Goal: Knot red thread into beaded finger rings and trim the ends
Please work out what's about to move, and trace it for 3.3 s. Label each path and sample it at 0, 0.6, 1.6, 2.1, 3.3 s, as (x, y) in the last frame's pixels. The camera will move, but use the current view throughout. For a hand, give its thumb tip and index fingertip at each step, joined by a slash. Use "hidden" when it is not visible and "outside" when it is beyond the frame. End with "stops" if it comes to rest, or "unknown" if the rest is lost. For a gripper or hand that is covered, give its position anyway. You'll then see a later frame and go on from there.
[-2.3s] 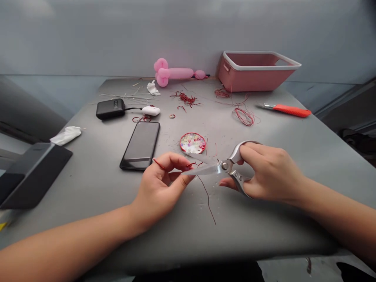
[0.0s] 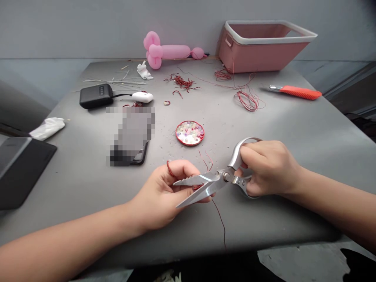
silver scissors: (227, 175) (227, 175) (227, 167) (226, 169) (226, 171)
red thread ring with purple bead: (197, 187) (199, 190) (194, 177) (195, 181) (197, 185)
left hand: (229, 194)/(199, 192) (226, 198)/(202, 194) (213, 185)/(194, 178) (214, 190)/(199, 184) (219, 191)/(197, 193)
right hand: (243, 167)/(251, 174) (244, 170)/(248, 174) (241, 157)/(250, 166) (240, 159)/(249, 167) (238, 157)/(241, 164)

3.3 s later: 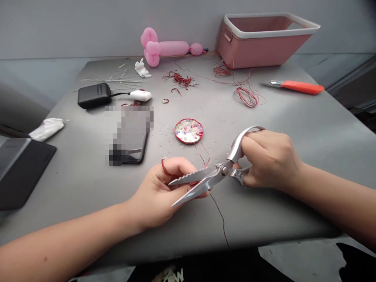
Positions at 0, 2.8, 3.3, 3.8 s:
silver scissors: (226, 169) (279, 115) stops
red thread ring with purple bead: (196, 183) (180, 23) (145, 36) (203, 148)
left hand: (218, 190)/(196, 191) (189, 33)/(178, 18) (156, 38)/(141, 27) (217, 159)/(192, 133)

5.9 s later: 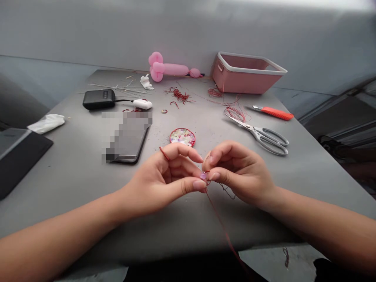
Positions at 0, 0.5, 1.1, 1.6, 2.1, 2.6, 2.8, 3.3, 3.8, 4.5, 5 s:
red thread ring with purple bead: (205, 177) (202, 170) (201, 166) (202, 167) (204, 175) (204, 178) (203, 176) (198, 170) (198, 178) (206, 176) (200, 176)
left hand: (206, 185)/(201, 165) (202, 172)/(201, 167) (204, 171)/(197, 167) (205, 171)/(204, 167) (207, 184)/(201, 172) (206, 181)/(203, 177) (210, 183)/(203, 173) (203, 174)/(196, 159) (201, 184)/(198, 176) (205, 183)/(205, 174) (206, 196)/(197, 171)
right hand: (207, 176)/(214, 169) (205, 174)/(204, 167) (205, 171)/(206, 172) (206, 170)/(209, 165) (209, 173)/(214, 171) (212, 185)/(208, 184) (212, 179)/(204, 185) (208, 176)/(203, 180) (208, 179)/(201, 186) (207, 170)/(211, 174) (198, 174)/(202, 167)

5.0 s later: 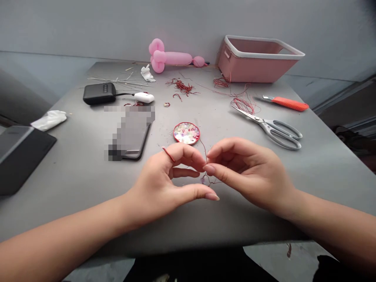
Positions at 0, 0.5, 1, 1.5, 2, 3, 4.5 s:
red thread ring with purple bead: (206, 174) (198, 170) (200, 169) (203, 171) (203, 172) (208, 162) (213, 189)
left hand: (213, 195)/(204, 169) (201, 159)/(187, 151) (208, 161)/(196, 159) (211, 164)/(196, 164) (213, 169)/(197, 168) (210, 178)/(203, 156) (225, 201)/(213, 188)
right hand: (204, 171)/(208, 164) (200, 177)/(202, 175) (205, 171)/(202, 173) (208, 175)/(208, 176) (206, 175)/(205, 176) (211, 167)/(216, 179) (221, 185)/(217, 193)

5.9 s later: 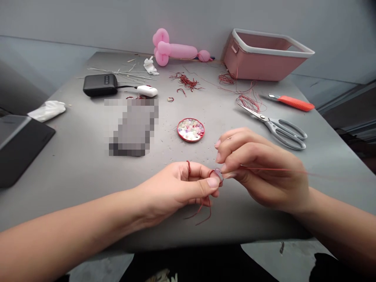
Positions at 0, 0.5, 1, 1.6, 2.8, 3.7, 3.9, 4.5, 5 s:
red thread ring with purple bead: (216, 176) (218, 178) (216, 168) (214, 169) (225, 194) (220, 176) (220, 179) (220, 172) (222, 173)
left hand: (238, 189)/(215, 187) (240, 201)/(215, 194) (223, 174)/(217, 178) (220, 181)/(214, 175) (222, 184)/(224, 200) (214, 177)/(219, 189) (215, 180)/(218, 191) (221, 178)/(222, 179) (219, 178)/(224, 175)
right hand: (222, 171)/(226, 180) (222, 171)/(233, 178) (221, 164)/(223, 166) (217, 165)/(220, 171) (227, 176)/(220, 195) (224, 171)/(226, 179) (219, 170)/(226, 181) (226, 171)/(229, 179) (230, 170)/(228, 178)

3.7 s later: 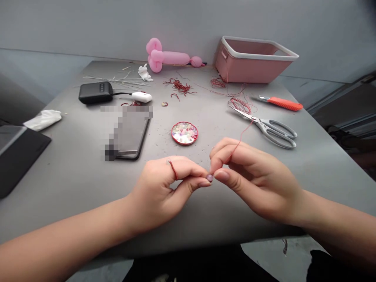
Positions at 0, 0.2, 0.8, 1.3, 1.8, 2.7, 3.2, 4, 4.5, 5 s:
red thread ring with purple bead: (210, 178) (210, 181) (209, 174) (211, 175) (211, 175) (207, 170) (207, 175) (203, 165) (201, 170) (200, 163)
left hand: (204, 179)/(209, 190) (206, 182)/(208, 192) (211, 179)/(211, 181) (209, 180)/(212, 177) (206, 182)/(213, 180) (202, 177)/(207, 172) (196, 175)/(205, 176) (200, 173)/(200, 161) (191, 169)/(197, 172) (199, 167)/(198, 163)
right hand: (212, 172)/(214, 180) (208, 172)/(215, 182) (214, 173)/(216, 180) (217, 172)/(215, 179) (216, 171)/(219, 182) (213, 170)/(206, 168) (211, 170)/(208, 181) (210, 167)/(209, 169) (203, 168)/(212, 181) (211, 160)/(224, 181)

